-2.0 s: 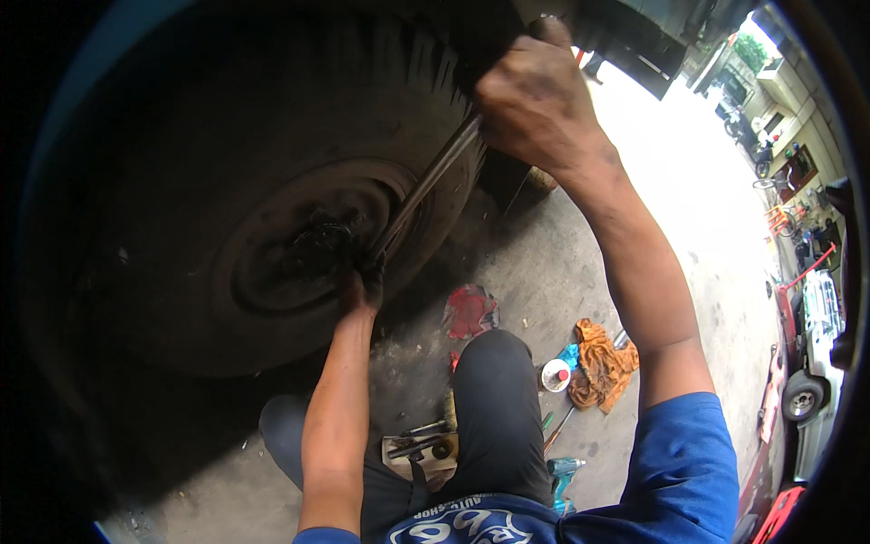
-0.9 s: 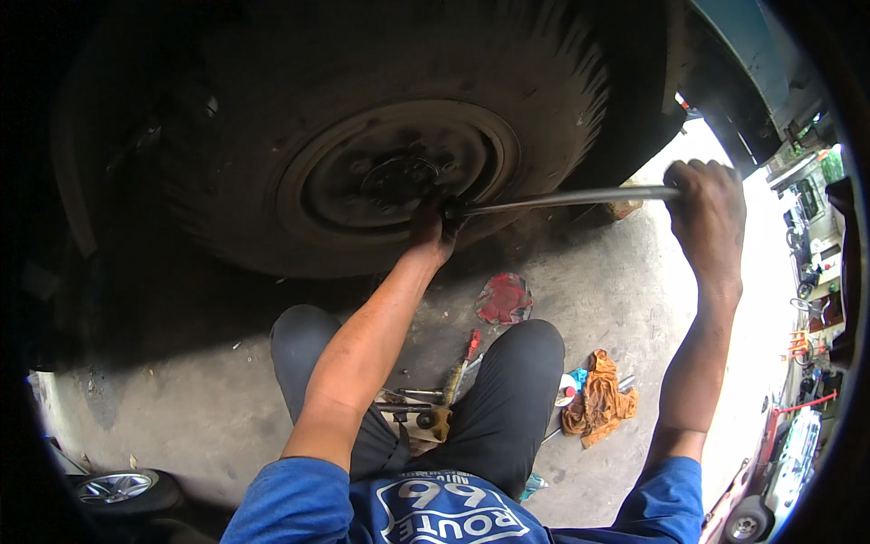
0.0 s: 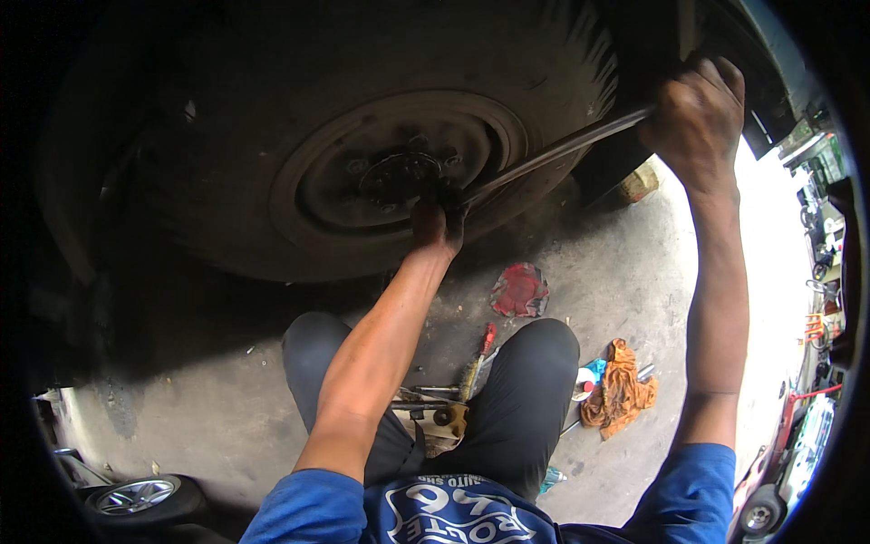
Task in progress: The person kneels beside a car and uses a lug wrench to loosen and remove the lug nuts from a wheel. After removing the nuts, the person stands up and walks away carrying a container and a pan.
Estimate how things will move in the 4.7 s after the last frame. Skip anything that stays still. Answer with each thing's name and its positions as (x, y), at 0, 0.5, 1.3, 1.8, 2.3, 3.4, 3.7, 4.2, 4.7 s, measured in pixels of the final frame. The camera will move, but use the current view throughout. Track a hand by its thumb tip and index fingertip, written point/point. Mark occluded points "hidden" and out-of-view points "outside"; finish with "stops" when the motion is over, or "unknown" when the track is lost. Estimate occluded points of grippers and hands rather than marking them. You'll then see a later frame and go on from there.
long metal lug wrench: (555, 152) (487, 250) (487, 169) (551, 161) (479, 254) (534, 142) (546, 161) (466, 257) (573, 194)
right hand: (669, 121)/(671, 107) (516, 297)/(519, 291) (521, 104)/(447, 56) (669, 130)/(670, 114) (502, 298)/(508, 296) (650, 77)/(629, 63) (650, 124)/(656, 102) (484, 298)/(490, 296) (692, 195)/(686, 180)

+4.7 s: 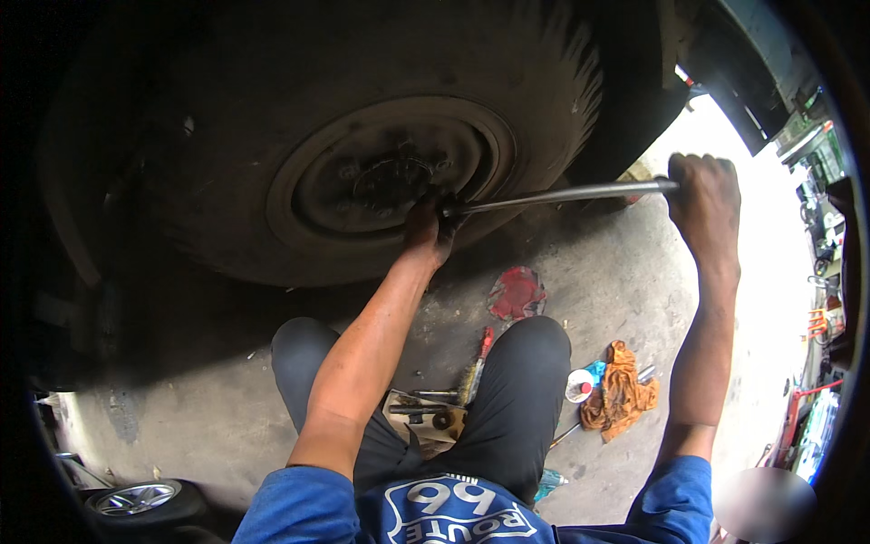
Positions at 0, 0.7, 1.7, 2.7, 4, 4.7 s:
long metal lug wrench: (561, 194) (486, 148) (474, 138) (538, 229) (474, 258) (559, 199)
right hand: (681, 190)/(673, 175) (486, 54)/(533, 78) (497, 37)/(508, 44) (629, 252)/(631, 240) (499, 287)/(505, 288) (680, 203)/(674, 193)

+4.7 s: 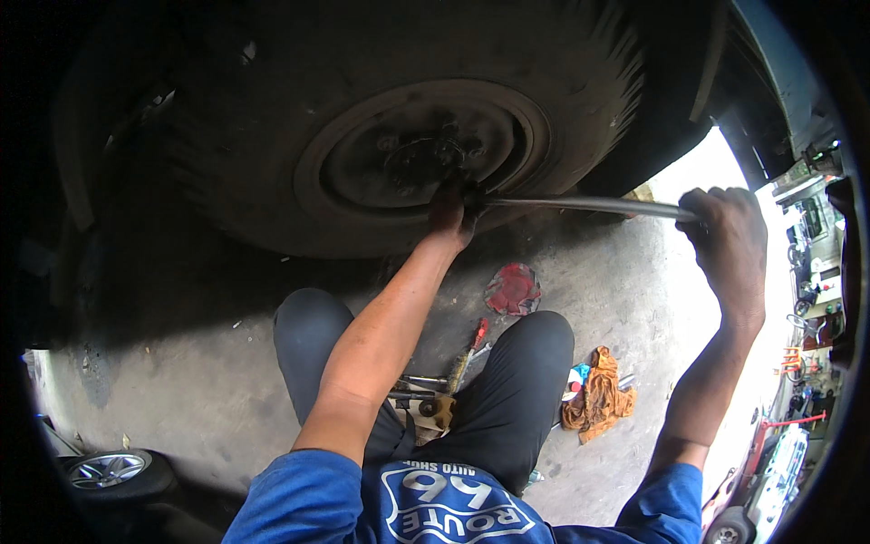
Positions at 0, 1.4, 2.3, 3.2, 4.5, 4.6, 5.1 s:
long metal lug wrench: (587, 203) (510, 258) hidden (569, 166) (581, 179) (568, 161) (558, 192)
left hand: (460, 173)/(466, 173) (459, 189)/(467, 192) (456, 175)/(463, 169) (449, 167)/(455, 163) (456, 170)/(466, 169) stops
right hand: (697, 224)/(694, 215) (542, 298)/(546, 292) (266, 144)/(245, 139) (674, 149)/(670, 140) (698, 165)/(677, 144) (692, 128)/(663, 110) (649, 197)/(657, 186)

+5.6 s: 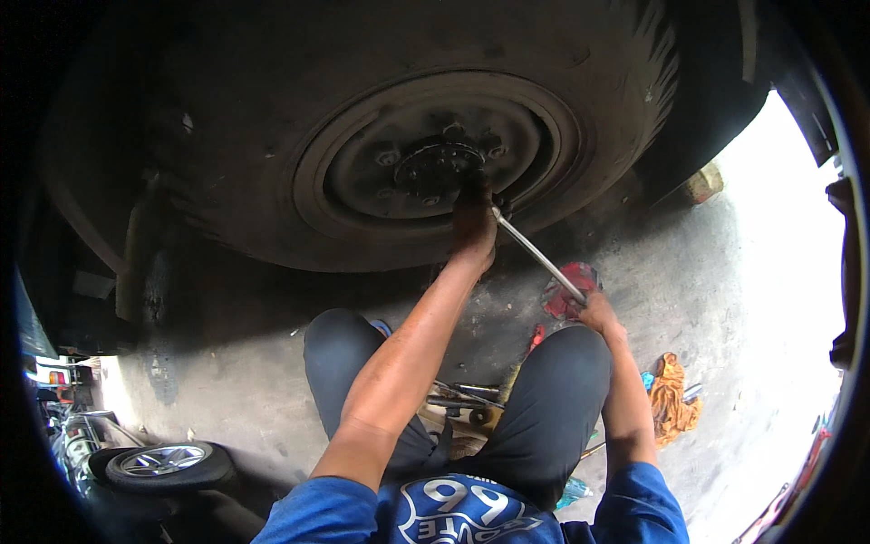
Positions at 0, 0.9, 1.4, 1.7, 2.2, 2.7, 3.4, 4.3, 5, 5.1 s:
long metal lug wrench: (541, 258) (552, 131) (602, 176) (534, 251) (611, 219) (555, 137) (522, 265) (592, 160) (534, 259) (533, 270)
left hand: (489, 180)/(493, 179) (490, 170)/(489, 162) (485, 173)/(494, 169) (495, 189)/(486, 170) (485, 173)/(496, 173) (484, 171)/(494, 161) (487, 186)/(488, 174) (491, 172)/(494, 167) (494, 184)/(482, 167) (500, 194)/(490, 169)
right hand: (575, 303)/(580, 299) (643, 35)/(533, 8) (726, 161)/(728, 143) (548, 287)/(557, 287) (730, 248)/(725, 226) (666, 50)/outside (534, 302)/(544, 304) (741, 110)/(676, 50) (562, 288)/(570, 281) (546, 308)/(557, 305)

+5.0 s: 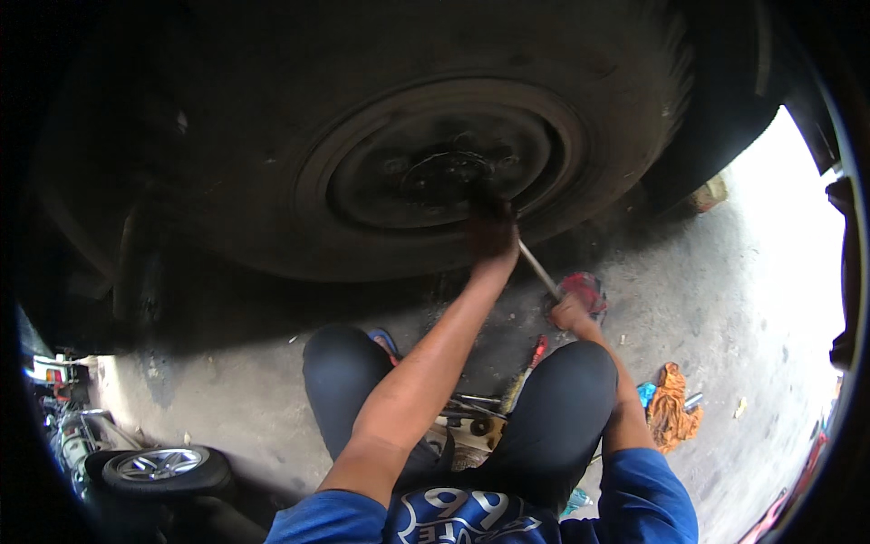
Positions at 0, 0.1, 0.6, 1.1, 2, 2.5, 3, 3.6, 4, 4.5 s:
long metal lug wrench: (540, 269) (538, 281) (628, 248) (568, 142) (521, 275) (634, 227) (617, 184) (531, 280) (623, 247) (622, 184)
left hand: (503, 194)/(490, 176) (509, 204)/(498, 178) (492, 185)/(506, 181) (496, 184)/(500, 176) (494, 194)/(502, 199) (493, 186)/(502, 185) (495, 185)/(500, 179) (496, 195)/(504, 195) (495, 186)/(503, 186) (499, 181)/(504, 180)
right hand: (565, 298)/(573, 291) (549, 318)/(560, 314) (727, 297)/(729, 276) (721, 64)/(652, 17) (531, 329)/(535, 325) (766, 261)/(758, 225) (746, 147)/(740, 131) (546, 334)/(548, 329) (728, 297)/(726, 282) (767, 167)/(756, 153)

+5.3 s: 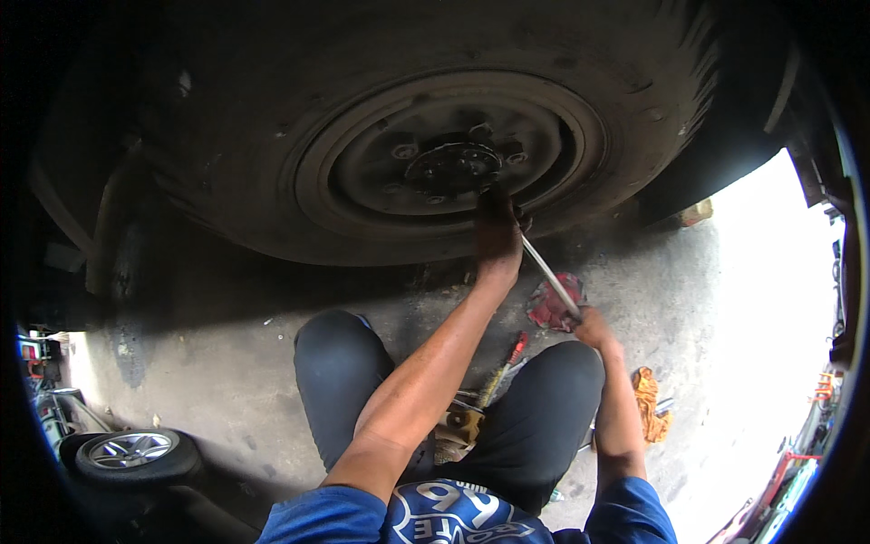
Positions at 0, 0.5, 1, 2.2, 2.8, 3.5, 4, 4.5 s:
long metal lug wrench: (549, 275) (637, 208) (562, 141) (515, 267) (648, 217) (632, 186) (522, 251) (621, 247)
left hand: (502, 193)/(507, 188) (499, 181)/(508, 176) (496, 183)/(505, 176) (493, 187)/(495, 175) (502, 181)/(507, 180) (497, 177)/(504, 171) (491, 185)/(491, 179) (493, 183)/(501, 183)
right hand: (565, 319)/(569, 313) (772, 224)/(752, 178) (588, 143)/(494, 100) (525, 319)/(528, 312) (775, 249)/(768, 216) (762, 167)/(762, 154) (546, 295)/(553, 284) (726, 288)/(723, 271)

